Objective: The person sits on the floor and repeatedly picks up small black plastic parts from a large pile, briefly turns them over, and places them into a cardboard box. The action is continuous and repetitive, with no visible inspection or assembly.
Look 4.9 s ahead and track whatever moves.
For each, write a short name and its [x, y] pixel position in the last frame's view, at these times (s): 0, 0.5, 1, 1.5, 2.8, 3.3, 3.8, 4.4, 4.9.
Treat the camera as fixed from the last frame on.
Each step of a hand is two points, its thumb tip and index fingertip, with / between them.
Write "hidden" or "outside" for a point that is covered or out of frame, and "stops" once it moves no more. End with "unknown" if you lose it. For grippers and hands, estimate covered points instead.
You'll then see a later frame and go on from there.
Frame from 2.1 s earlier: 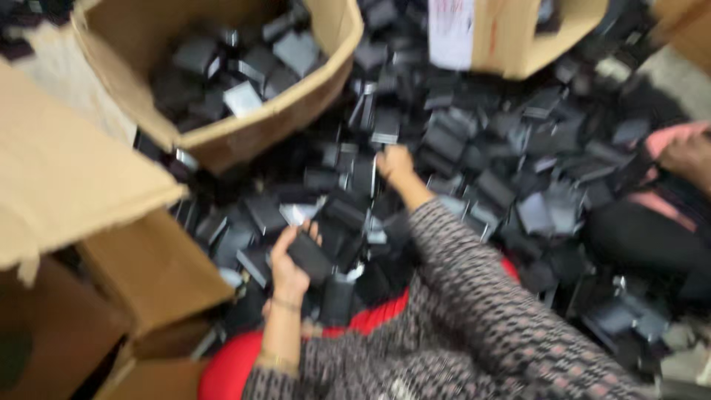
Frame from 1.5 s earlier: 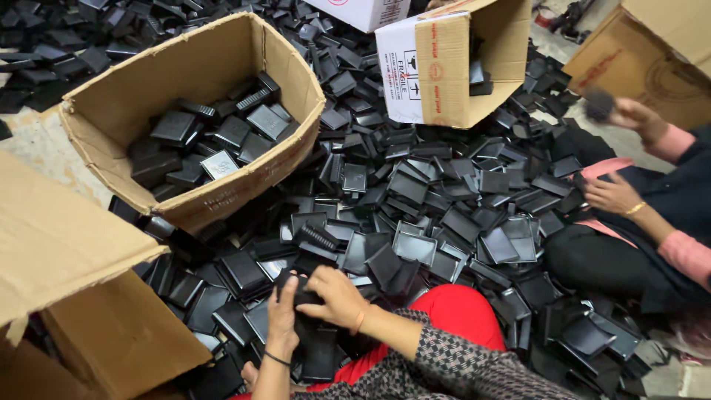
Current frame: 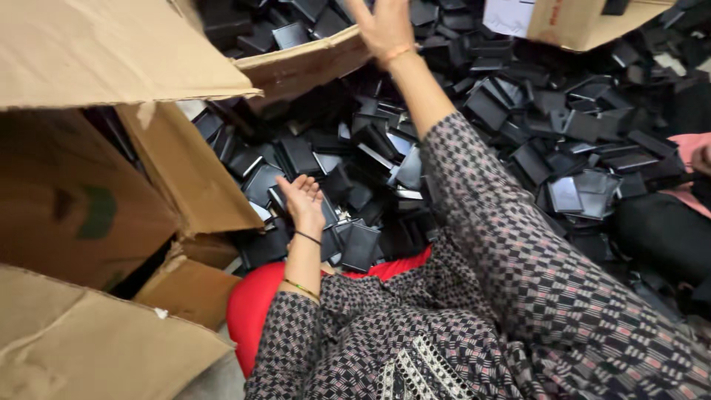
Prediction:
black plastic case: hidden [368, 172] [342, 186] [340, 198] [329, 194] [342, 207] [330, 212] stops
left hand: [276, 178]/[306, 174] [336, 174]/[331, 170] [331, 175]/[333, 167] [306, 172]/[339, 168] [327, 184]/[319, 159] [326, 180]/[325, 193] [316, 184]/[313, 199] stops
right hand: [349, 8]/[367, 0] [378, 158]/[386, 127] [350, 210]/[351, 180] [355, 221]/[351, 186] [347, 198]/[344, 188] [361, 210]/[366, 188] [343, 223]/[349, 218] [352, 215]/[352, 204] [351, 210]/[352, 205]

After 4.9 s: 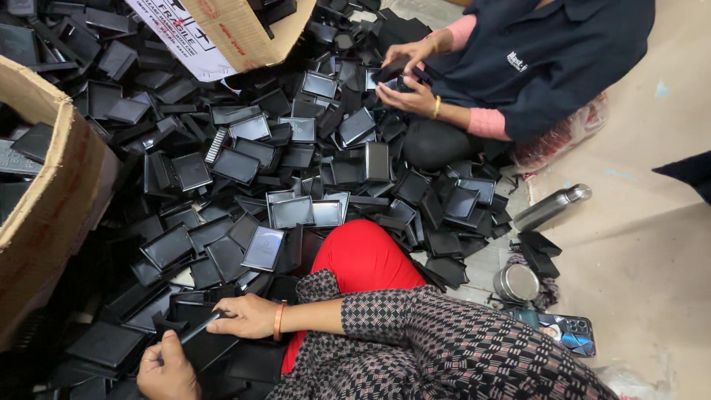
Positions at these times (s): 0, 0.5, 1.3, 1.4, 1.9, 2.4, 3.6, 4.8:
left hand: [169, 333]/[179, 347] [166, 334]/[178, 347] [165, 333]/[176, 350] [162, 334]/[177, 351] [160, 336]/[172, 344] [142, 346]/[175, 323] [163, 334]/[165, 339] [132, 353]/[177, 325]
right hand: [213, 330]/[216, 319] [212, 335]/[233, 326] [211, 339]/[230, 338] [212, 349]/[232, 334] [211, 339]/[221, 316] [42, 172]/[63, 169] [99, 306]/[76, 304] [215, 365]/[198, 333]

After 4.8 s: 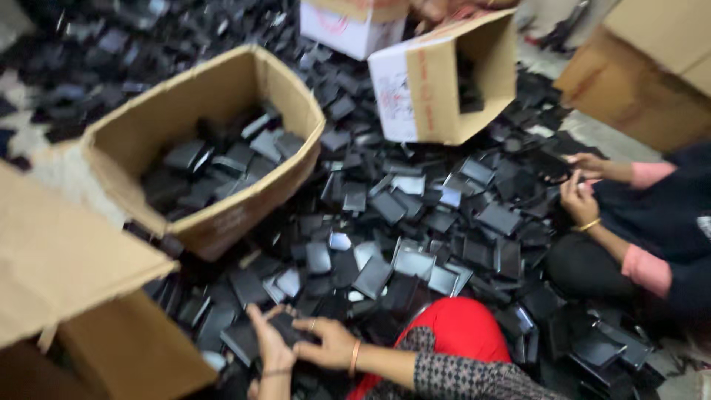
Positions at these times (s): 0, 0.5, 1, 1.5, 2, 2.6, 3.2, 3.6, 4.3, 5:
black plastic case: hidden hidden hidden hidden [312, 309] [278, 325] [296, 341] [300, 337] [317, 336] [307, 349]
black plastic case half: hidden hidden hidden hidden hidden hidden hidden [347, 253] [321, 332] [309, 347]
left hand: [246, 308]/[280, 307] [241, 296]/[271, 290] [214, 311]/[251, 306] [238, 308]/[265, 311] [261, 308]/[276, 312] [274, 309]/[258, 295] [283, 316]/[281, 315] [292, 307]/[294, 303] [285, 308]/[298, 301] [260, 323]/[294, 322]
right hand: [298, 356]/[297, 322] [305, 333]/[304, 311] [193, 134]/[222, 82] [271, 306]/[268, 260] [327, 296]/[327, 293] [307, 261]/[314, 257] [326, 227]/[324, 208] [365, 257]/[370, 240] [322, 365]/[321, 329] [329, 377]/[325, 340]

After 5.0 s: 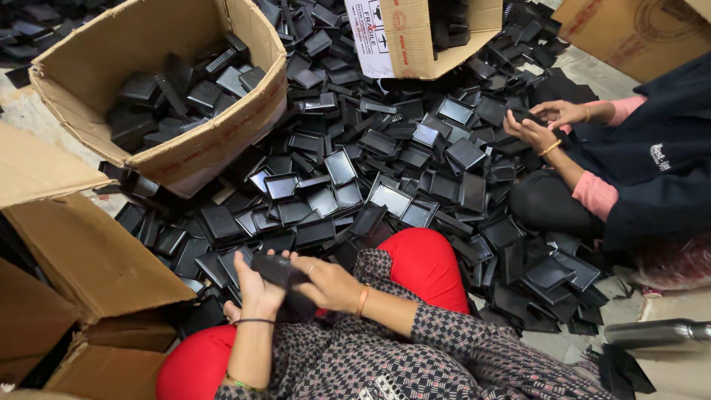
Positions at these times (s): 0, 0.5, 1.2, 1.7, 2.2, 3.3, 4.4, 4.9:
black plastic case: [279, 272] [277, 247] hidden hidden hidden hidden hidden hidden
black plastic case half: [281, 270] [279, 244] hidden hidden hidden hidden hidden hidden
black plastic case: hidden hidden hidden [284, 217] [274, 251] [268, 246] [262, 258] [278, 250]
left hand: [236, 251]/[269, 252] [231, 238]/[255, 240] [227, 237]/[253, 234] [248, 227]/[263, 225] [261, 230]/[267, 217] [229, 235]/[259, 229] [230, 239]/[258, 235] [239, 233]/[252, 248]
right hand: [296, 292]/[293, 262] [290, 250]/[295, 226] [311, 192]/[302, 177] [292, 202]/[288, 196] [264, 193]/[268, 182] [273, 255]/[271, 233] [274, 284]/[269, 249] [283, 255]/[287, 241]

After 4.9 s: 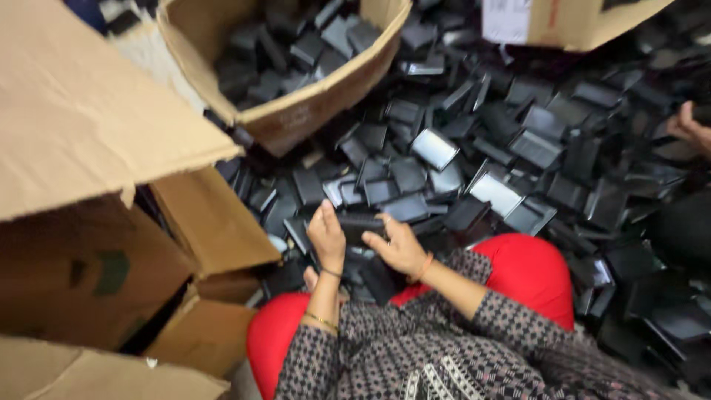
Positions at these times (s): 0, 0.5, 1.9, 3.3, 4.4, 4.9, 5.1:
black plastic case: hidden hidden [356, 212] [334, 230] [351, 230] hidden hidden
left hand: [323, 205]/[332, 220] [294, 219]/[322, 212] [307, 204]/[326, 204] [294, 214]/[316, 209] [328, 209]/[326, 225] [300, 212]/[321, 210] [321, 208]/[338, 211]
right hand: [365, 237]/[369, 222] [340, 60]/[353, 73] [372, 203]/[373, 190] [336, 252]/[338, 224] [356, 238]/[368, 230] [306, 47]/[322, 26] [390, 127]/[403, 110]

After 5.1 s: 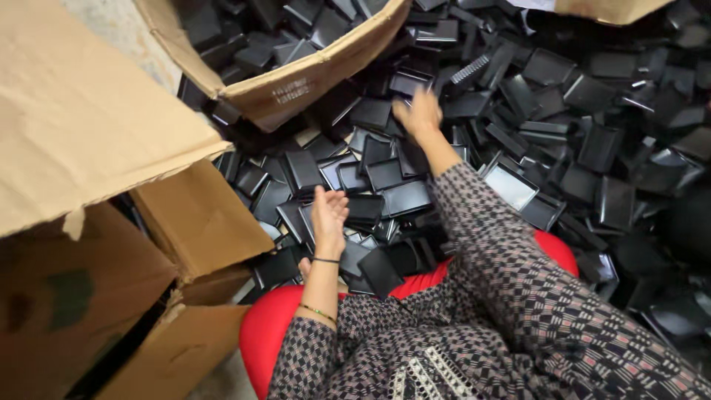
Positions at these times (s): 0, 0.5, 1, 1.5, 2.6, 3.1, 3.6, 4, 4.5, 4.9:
black plastic case: hidden [337, 211] [345, 212] [339, 201] [337, 214] [354, 210] [281, 22] hidden hidden hidden
black plastic case half: hidden hidden [400, 113] [343, 199] [340, 212] [354, 209] [281, 22] hidden hidden hidden
left hand: [316, 190]/[333, 193] [316, 192]/[313, 187] [308, 184]/[338, 176] [304, 181]/[331, 177] [303, 185]/[334, 185] [320, 177]/[331, 197] [267, 187]/[298, 180] [289, 183]/[311, 180] [310, 185]/[327, 189] [322, 185]/[335, 191]
right hand: [393, 102]/[408, 84] [349, 148]/[350, 134] [390, 135]/[400, 111] [351, 220]/[349, 198] [349, 237]/[351, 206] [361, 216]/[361, 202] [305, 68]/[318, 28] [323, 170]/[326, 132] [393, 206]/[390, 178] [397, 181]/[391, 169]

